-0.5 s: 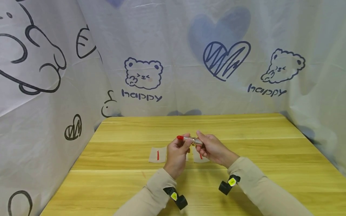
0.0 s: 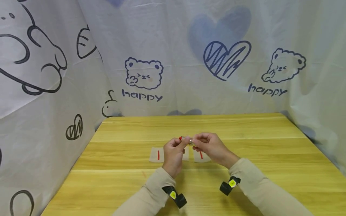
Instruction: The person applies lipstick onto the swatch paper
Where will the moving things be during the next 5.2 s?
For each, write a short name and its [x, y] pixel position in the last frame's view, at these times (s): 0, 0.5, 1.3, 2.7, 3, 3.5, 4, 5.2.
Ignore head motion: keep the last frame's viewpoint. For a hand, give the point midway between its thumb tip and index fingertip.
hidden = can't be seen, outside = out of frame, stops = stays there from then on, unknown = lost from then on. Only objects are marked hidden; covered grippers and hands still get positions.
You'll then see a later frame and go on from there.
silver lipstick tube with red lipstick: [191, 142] [190, 142] [195, 141] [202, 150] [201, 150] [203, 149] [201, 146] [196, 152]
clear lipstick cap: hidden hidden [176, 168] [176, 168] [175, 168] [175, 164] [174, 157] [179, 156]
left hand: [184, 139] [182, 139] [182, 140] [176, 165] [177, 167] [176, 163] [176, 157] [180, 156]
right hand: [190, 139] [189, 143] [194, 142] [200, 150] [200, 150] [201, 149] [200, 146] [195, 150]

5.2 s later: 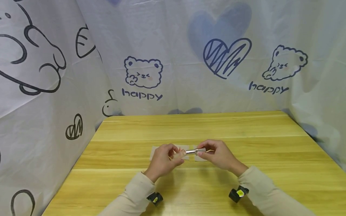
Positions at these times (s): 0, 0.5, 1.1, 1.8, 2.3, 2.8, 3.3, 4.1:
silver lipstick tube with red lipstick: [196, 151] [194, 152] [192, 154] [191, 156] [191, 155] [193, 156] [193, 158] [210, 146]
clear lipstick cap: [179, 155] [180, 156] [181, 156] [184, 157] [185, 157] [186, 157] [187, 158] [207, 140]
left hand: [180, 155] [182, 155] [184, 155] [185, 156] [187, 155] [188, 155] [188, 156] [167, 148]
right hand: [195, 149] [193, 150] [191, 150] [192, 150] [191, 150] [192, 151] [192, 158] [206, 145]

